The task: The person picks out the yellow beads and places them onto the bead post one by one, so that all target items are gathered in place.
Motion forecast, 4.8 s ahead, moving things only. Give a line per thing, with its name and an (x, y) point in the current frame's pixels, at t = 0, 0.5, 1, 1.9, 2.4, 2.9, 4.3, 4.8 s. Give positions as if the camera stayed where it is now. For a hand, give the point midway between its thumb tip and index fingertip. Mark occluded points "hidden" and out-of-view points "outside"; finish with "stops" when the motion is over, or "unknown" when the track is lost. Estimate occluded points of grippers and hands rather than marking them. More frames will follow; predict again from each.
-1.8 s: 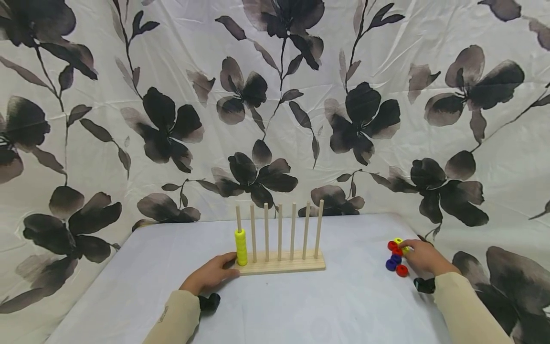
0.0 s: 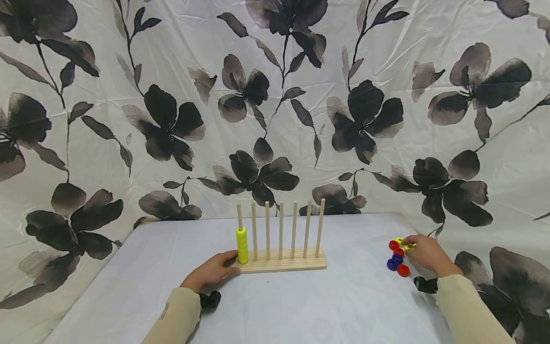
yellow bead: (408, 247) (396, 241) (384, 239) (367, 236) (358, 235) (347, 232) (315, 220) (301, 214)
right hand: (394, 249) (381, 242) (370, 240) (354, 236) (346, 235) (336, 232) (305, 219) (291, 215)

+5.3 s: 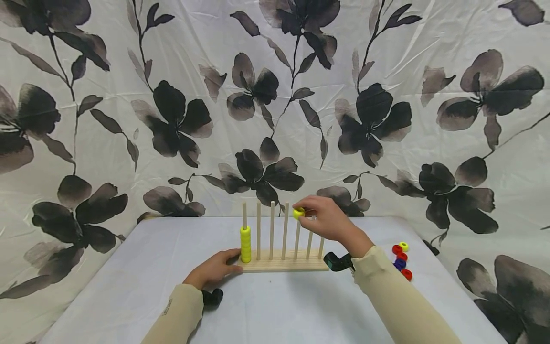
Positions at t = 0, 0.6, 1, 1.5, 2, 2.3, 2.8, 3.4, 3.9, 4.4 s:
yellow bead: (298, 213) (285, 212) (277, 209) (269, 210) (259, 207) (255, 203) (249, 198) (246, 197) (244, 198) (244, 202)
right hand: (288, 212) (275, 213) (268, 210) (259, 210) (250, 206) (245, 203) (239, 199) stops

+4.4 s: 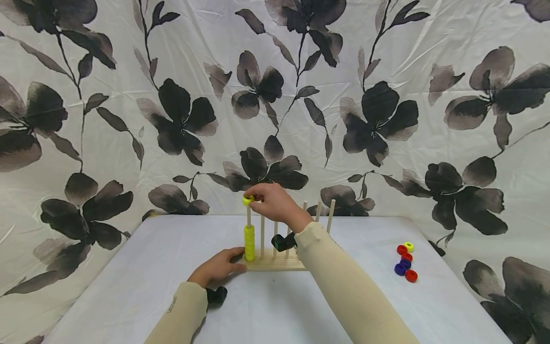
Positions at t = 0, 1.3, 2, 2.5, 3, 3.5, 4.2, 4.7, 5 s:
yellow bead: (248, 201) (249, 223) stops
right hand: (240, 200) (257, 197) (278, 190) (294, 186) (311, 185) (327, 192) (344, 203) (352, 209) (358, 213)

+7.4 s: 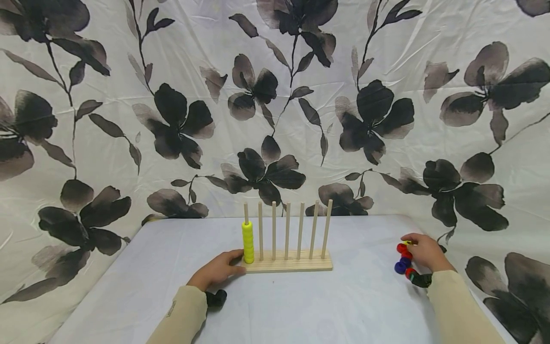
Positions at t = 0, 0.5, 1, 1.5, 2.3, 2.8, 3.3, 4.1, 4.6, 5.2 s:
yellow bead: (407, 244) (409, 245) (413, 249) (414, 251) (405, 244) (395, 238) (384, 235) (366, 229) (355, 225) (339, 221)
right hand: (396, 243) (398, 245) (404, 249) (404, 251) (392, 244) (382, 239) (371, 235) (354, 228) (343, 226) (328, 221)

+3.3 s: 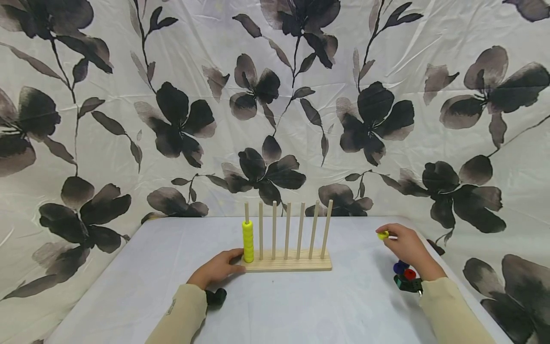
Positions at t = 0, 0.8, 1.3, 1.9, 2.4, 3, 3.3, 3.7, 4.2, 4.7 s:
yellow bead: (383, 235) (366, 229) (355, 225) (339, 221) (325, 217) (306, 212) (300, 211) (286, 212) (271, 210) (260, 208)
right hand: (370, 235) (354, 228) (343, 226) (328, 221) (314, 218) (297, 214) (290, 213) (277, 212) (262, 211) (251, 208)

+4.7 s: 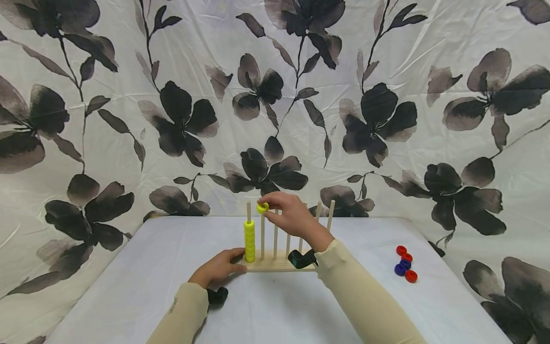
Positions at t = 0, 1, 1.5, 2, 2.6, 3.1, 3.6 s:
yellow bead: (263, 207) (251, 198) (249, 196) (248, 198) (247, 216) stops
right hand: (254, 208) (243, 197) (241, 196) (240, 197) (240, 201) (240, 200) (261, 197)

